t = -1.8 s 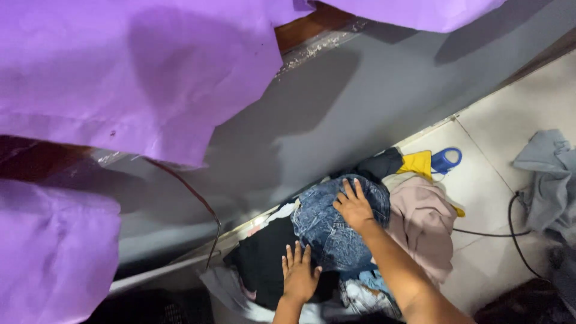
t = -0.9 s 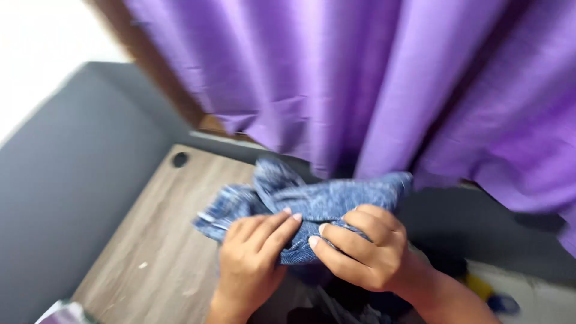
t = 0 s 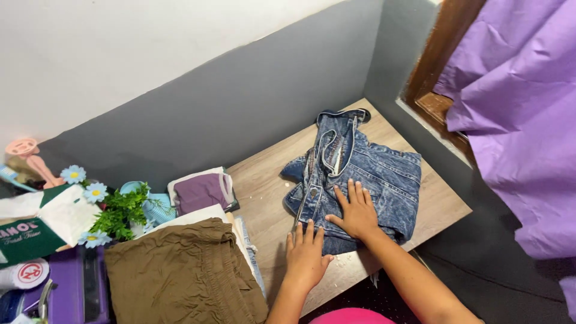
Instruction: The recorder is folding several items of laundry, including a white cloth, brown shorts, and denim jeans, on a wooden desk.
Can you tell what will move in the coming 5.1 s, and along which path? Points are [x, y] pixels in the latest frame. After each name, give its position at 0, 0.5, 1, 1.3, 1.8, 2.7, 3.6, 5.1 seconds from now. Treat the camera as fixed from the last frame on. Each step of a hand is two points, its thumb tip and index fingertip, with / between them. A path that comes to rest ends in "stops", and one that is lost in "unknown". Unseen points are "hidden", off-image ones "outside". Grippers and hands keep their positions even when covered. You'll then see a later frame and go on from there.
blue acid-wash denim jacket: [358, 183] [347, 175] [355, 174] [353, 172] [380, 162] [345, 177] [348, 176] [347, 183]
left hand: [332, 255]/[321, 228] [324, 228]/[304, 210] [312, 216]/[300, 220] [314, 201]/[306, 200] [309, 184]/[290, 183] [277, 226]/[255, 217] [277, 226]/[264, 212] [296, 213]/[269, 193]
right hand: [326, 216]/[336, 186] [328, 201]/[333, 177] [327, 180]/[328, 157] [344, 200]/[329, 175] [441, 139]/[445, 132] [393, 145]/[398, 129] [273, 154]/[264, 156] [347, 137]/[346, 137]

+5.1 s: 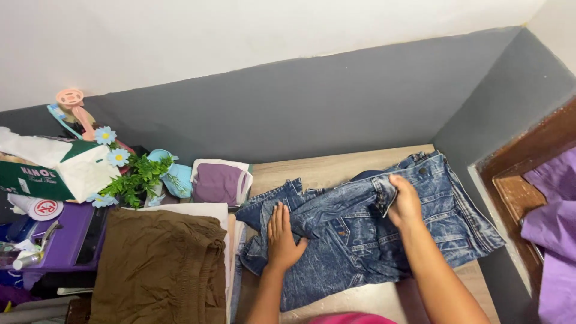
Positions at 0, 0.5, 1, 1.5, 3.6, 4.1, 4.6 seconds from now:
blue acid-wash denim jacket: [369, 229] [376, 224] [381, 235] [374, 230] [372, 222] [370, 214] [371, 215]
left hand: [304, 237]/[284, 207] [323, 255]/[317, 253] [304, 264]/[308, 260] [346, 280]/[323, 234] unknown
right hand: [390, 180]/[389, 179] [337, 274]/[331, 267] [330, 250]/[324, 237] [338, 280]/[334, 239] [365, 256]/[353, 251] [363, 243]/[351, 238] [341, 221]/[334, 212]

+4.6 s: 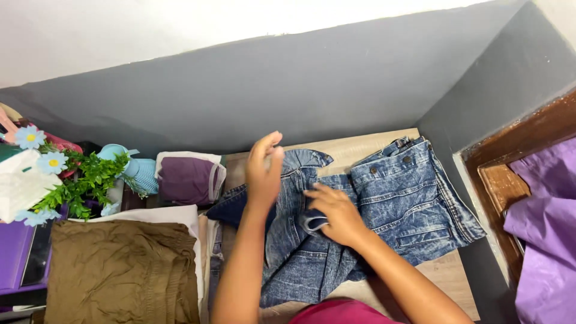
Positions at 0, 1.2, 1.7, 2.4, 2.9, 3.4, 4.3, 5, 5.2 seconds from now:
blue acid-wash denim jacket: [349, 212] [351, 224] [348, 229] [354, 232] [358, 238] [356, 239] [355, 264] [342, 228] [340, 231]
left hand: [280, 156]/[276, 141] [325, 203]/[316, 185] [285, 176]/[281, 173] [260, 203]/[262, 173] [290, 220]/[290, 207] [280, 223]/[300, 219] [301, 212]/[302, 206] [273, 241]/[253, 226] [299, 239]/[286, 212]
right hand: [319, 219]/[311, 210] [312, 234]/[309, 226] [313, 235]/[304, 225] [306, 258]/[292, 246] [319, 236]/[310, 228] [313, 252]/[301, 242] [318, 228]/[314, 217] [279, 100]/[269, 97] [255, 116]/[227, 95]

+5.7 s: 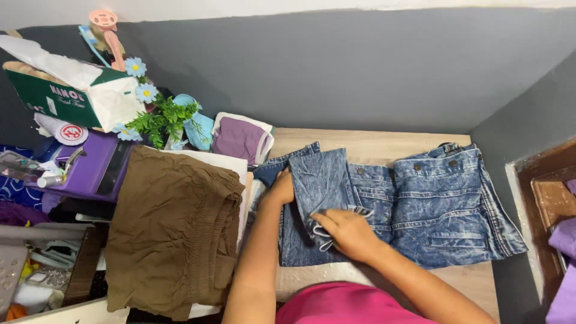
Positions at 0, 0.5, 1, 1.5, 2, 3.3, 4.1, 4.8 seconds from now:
blue acid-wash denim jacket: [385, 205] [384, 206] [384, 210] [376, 209] [384, 206] [378, 212] [396, 209] [407, 218]
left hand: [309, 184]/[307, 169] [314, 180]/[307, 161] [339, 205]/[330, 174] [346, 217]/[326, 182] [300, 208]/[277, 195] [364, 227]/[353, 194] [371, 222]/[366, 187] [391, 250]/[392, 219]
right hand: [333, 229]/[316, 214] [310, 264]/[302, 231] [315, 264]/[313, 231] [399, 222]/[409, 201] [370, 221]/[376, 202] [368, 190]/[351, 187] [395, 202]/[408, 178] [441, 237]/[467, 221]

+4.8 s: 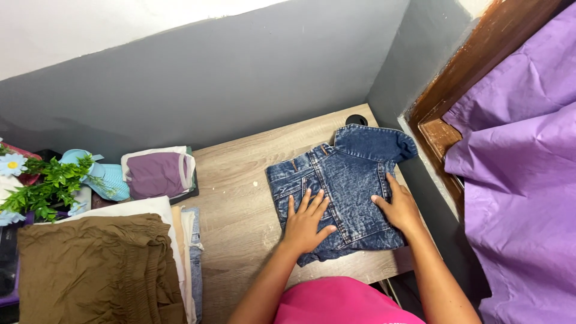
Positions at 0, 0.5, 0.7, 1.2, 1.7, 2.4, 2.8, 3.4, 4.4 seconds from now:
blue acid-wash denim jacket: [340, 193] [337, 189] [339, 183] [339, 186] [295, 204] [316, 189] [314, 183] stops
left hand: [336, 229]/[328, 200] [323, 246]/[305, 201] [326, 242]/[308, 197] [299, 219]/[295, 206] [237, 215]/[235, 202] [239, 224]/[226, 213] [242, 239]/[228, 228] [261, 247]/[230, 228] [248, 247]/[231, 222]
right hand: [373, 197]/[387, 174] [383, 216]/[395, 212] [377, 210]/[387, 206] [377, 200]/[384, 181] [237, 279]/[224, 255] [327, 196]/[332, 175] [294, 178]/[297, 170] [251, 172]/[247, 164] [270, 236]/[249, 208]

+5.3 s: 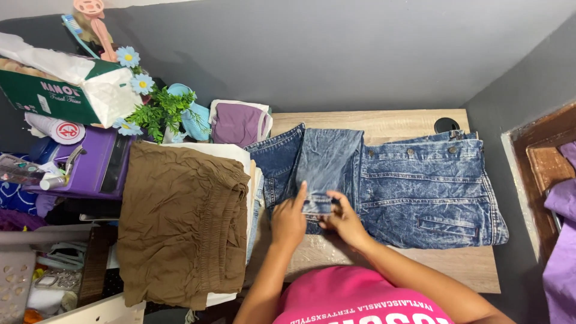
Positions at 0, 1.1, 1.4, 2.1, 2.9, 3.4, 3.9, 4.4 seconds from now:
left hand: [301, 212]/[304, 185] [313, 204]/[285, 185] [312, 196]/[294, 185] [302, 199]/[290, 184] [323, 169]/[313, 158] [294, 169]/[275, 153] [281, 185]/[283, 179] [317, 193]/[295, 176]
right hand: [325, 215]/[329, 193] [332, 144]/[333, 126] [320, 183]/[310, 166] [347, 181]/[320, 168] [344, 164]/[328, 143] [320, 149]/[305, 143] [316, 198]/[302, 187] [327, 157]/[310, 137]

